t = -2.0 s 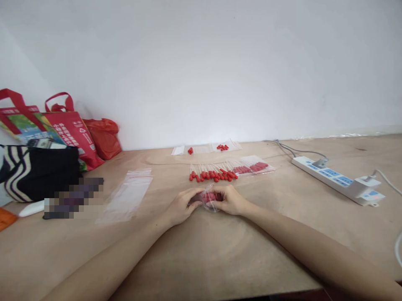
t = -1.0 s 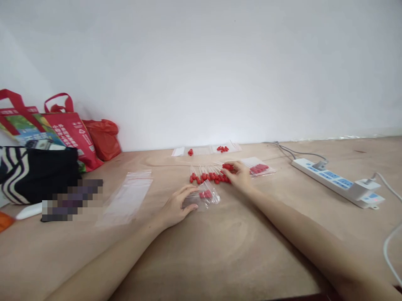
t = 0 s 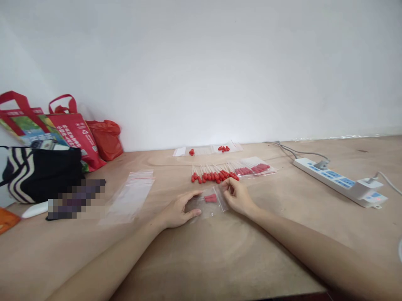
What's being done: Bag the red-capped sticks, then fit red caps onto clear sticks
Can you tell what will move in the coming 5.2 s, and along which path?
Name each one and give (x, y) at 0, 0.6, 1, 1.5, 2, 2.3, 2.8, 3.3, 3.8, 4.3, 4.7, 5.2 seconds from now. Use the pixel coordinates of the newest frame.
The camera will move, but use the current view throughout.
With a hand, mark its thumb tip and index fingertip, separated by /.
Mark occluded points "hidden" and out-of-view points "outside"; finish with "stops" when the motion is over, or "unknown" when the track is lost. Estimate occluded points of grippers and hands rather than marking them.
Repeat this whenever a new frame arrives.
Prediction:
clear zip bag: (206, 203) (206, 205) (202, 206) (189, 208) (141, 192) (139, 189) (137, 193) stops
clear zip bag: (257, 166) (257, 166) (257, 166) (257, 166) (257, 166) (257, 166) (256, 165) (266, 157) (201, 209) (200, 216) stops
bunch of red-capped sticks: (210, 199) (210, 201) (225, 187) (215, 163) (196, 177) (197, 176) (197, 176) hidden hidden hidden hidden hidden
left hand: (200, 212)/(202, 194) (200, 212)/(204, 194) (191, 214)/(197, 196) (184, 198)/(181, 198) (138, 189)/(131, 176) (149, 182)/(143, 172) (184, 192)/(185, 184) (184, 192)/(185, 185) (195, 194)/(197, 188) (207, 199)/(218, 195) (208, 199)/(218, 200) (213, 200)/(217, 203)
right hand: (225, 193)/(219, 190) (212, 207)/(214, 201) (226, 192)/(226, 186) (213, 166)/(209, 162) (195, 179)/(195, 179) (225, 175)/(225, 174) (264, 174)/(259, 167) (280, 152)/(278, 155) (213, 195)/(217, 199) (213, 206)/(216, 196) (213, 202)/(216, 195) (215, 205)/(218, 191)

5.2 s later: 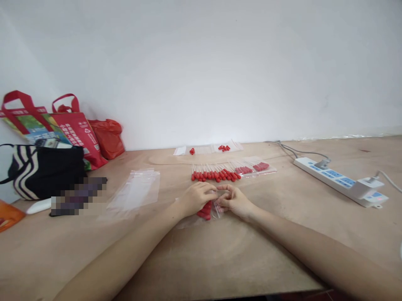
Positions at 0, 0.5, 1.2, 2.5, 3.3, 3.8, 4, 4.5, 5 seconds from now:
clear zip bag: (200, 212) (201, 212) (198, 219) (203, 207) (202, 206) (197, 204) stops
bunch of red-capped sticks: hidden hidden hidden (210, 202) (220, 196) (247, 166) (236, 164) (227, 169) (227, 168)
bunch of red-capped sticks: hidden hidden hidden hidden (207, 204) (198, 201) stops
left hand: (213, 198)/(216, 202) (206, 194)/(213, 198) (214, 204)/(209, 208) (199, 205)/(203, 198) (198, 206)/(202, 199) (190, 207)/(196, 192) (191, 210)/(200, 199) stops
right hand: (214, 203)/(218, 190) (218, 205)/(213, 204) (215, 211)/(219, 213) (212, 217)/(208, 199) (217, 202)/(216, 197) (243, 168)/(244, 167) (233, 166)/(232, 165) (225, 169)/(224, 169) (224, 168)/(223, 167)

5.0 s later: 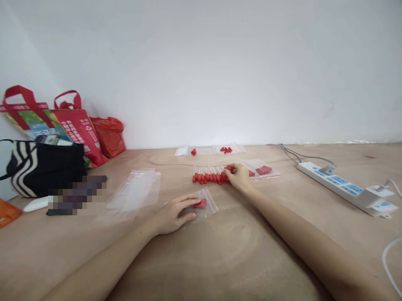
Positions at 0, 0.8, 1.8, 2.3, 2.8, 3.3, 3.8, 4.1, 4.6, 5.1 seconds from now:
clear zip bag: (199, 207) (204, 211) (201, 217) (195, 220) (180, 199) (149, 189) (146, 189) (143, 187) (147, 189) (144, 190)
clear zip bag: (245, 172) (245, 172) (245, 172) (245, 172) (245, 172) (245, 172) (245, 172) (247, 171) (256, 158) (209, 202)
bunch of red-capped sticks: (200, 204) (207, 208) (230, 190) (229, 167) (201, 177) hidden hidden hidden hidden hidden
left hand: (194, 215)/(202, 201) (200, 219)/(206, 201) (195, 224)/(201, 204) (193, 207)/(192, 203) (174, 188)/(171, 188) (147, 182)/(147, 175) (157, 187)/(152, 181) (154, 186)/(145, 181) (159, 186)/(153, 179) (168, 182)/(167, 176)
right hand: (227, 170)/(226, 169) (219, 207)/(219, 206) (235, 191)/(230, 187) (227, 170)/(226, 166) (203, 175)/(203, 176) (233, 170)/(233, 169) (246, 180)/(247, 174) (244, 176)/(247, 172) (259, 162)/(258, 166) (221, 194)/(222, 201)

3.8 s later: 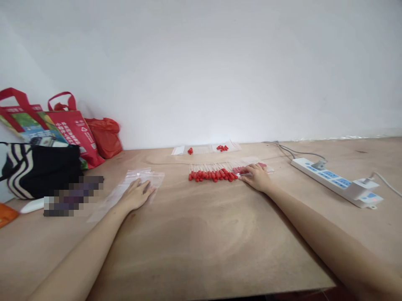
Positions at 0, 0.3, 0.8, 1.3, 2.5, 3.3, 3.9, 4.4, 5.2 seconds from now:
clear zip bag: (239, 169) (240, 169) (248, 156) (201, 198) (197, 212) stops
left hand: (153, 187)/(148, 181) (151, 185)/(141, 181) (156, 185)/(149, 179) (163, 181)/(163, 176) (211, 197)/(216, 201) (211, 197)/(211, 203) (208, 194)/(211, 199) (209, 195)/(210, 201) (205, 196)/(209, 195)
right hand: (240, 177)/(241, 171) (239, 173)/(242, 170) (252, 160)/(251, 164) (214, 191)/(216, 197) (210, 211)/(214, 193) (212, 201)/(213, 193) (217, 199)/(213, 202) (216, 200)/(217, 203) (220, 209)/(218, 209)

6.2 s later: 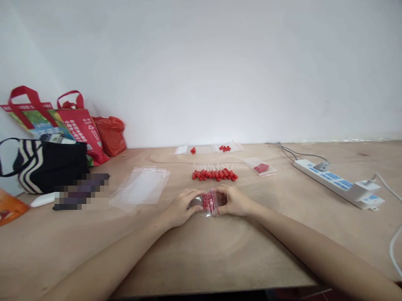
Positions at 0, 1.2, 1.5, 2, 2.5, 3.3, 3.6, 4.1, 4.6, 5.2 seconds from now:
bunch of red-capped sticks: (210, 201) (221, 199) (226, 191) (232, 191) (255, 167) (242, 174) stops
bunch of red-capped sticks: hidden (213, 209) (212, 208) (210, 207) (208, 201) (209, 201) (208, 201) (208, 201) (208, 201) (210, 205)
right hand: (214, 216)/(210, 199) (219, 210)/(213, 202) (225, 202)/(220, 192) (229, 197)/(227, 192) (252, 168)/(250, 167) (240, 171)/(237, 173) (245, 170)/(242, 174) (243, 173)/(240, 174) (238, 174)/(237, 177) (213, 212)/(210, 203)

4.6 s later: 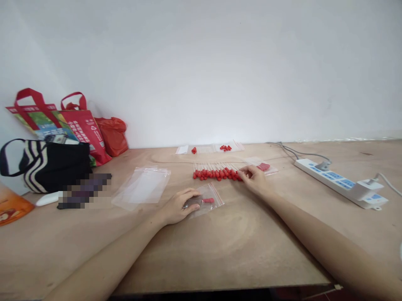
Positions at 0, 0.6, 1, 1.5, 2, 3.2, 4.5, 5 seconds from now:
clear zip bag: (205, 201) (206, 203) (206, 201) (197, 207) (150, 184) (151, 182) (148, 186) (148, 186)
clear zip bag: (262, 166) (262, 166) (262, 166) (262, 166) (262, 166) (259, 165) (210, 206) (206, 212)
bunch of red-capped sticks: (209, 201) (211, 204) (216, 193) (217, 165) (196, 174) stops
left hand: (198, 205)/(202, 196) (200, 207)/(205, 196) (199, 207)/(204, 196) (193, 200)/(189, 194) (144, 180)/(140, 178) (156, 180)/(153, 168) (208, 217)/(209, 190) (218, 195)/(226, 196)
right hand: (239, 174)/(238, 176) (214, 211)/(210, 202) (218, 194)/(219, 195) (215, 168)/(214, 165) (195, 174)/(193, 175) (264, 168)/(272, 170) (223, 203)/(225, 190) (218, 204)/(223, 189)

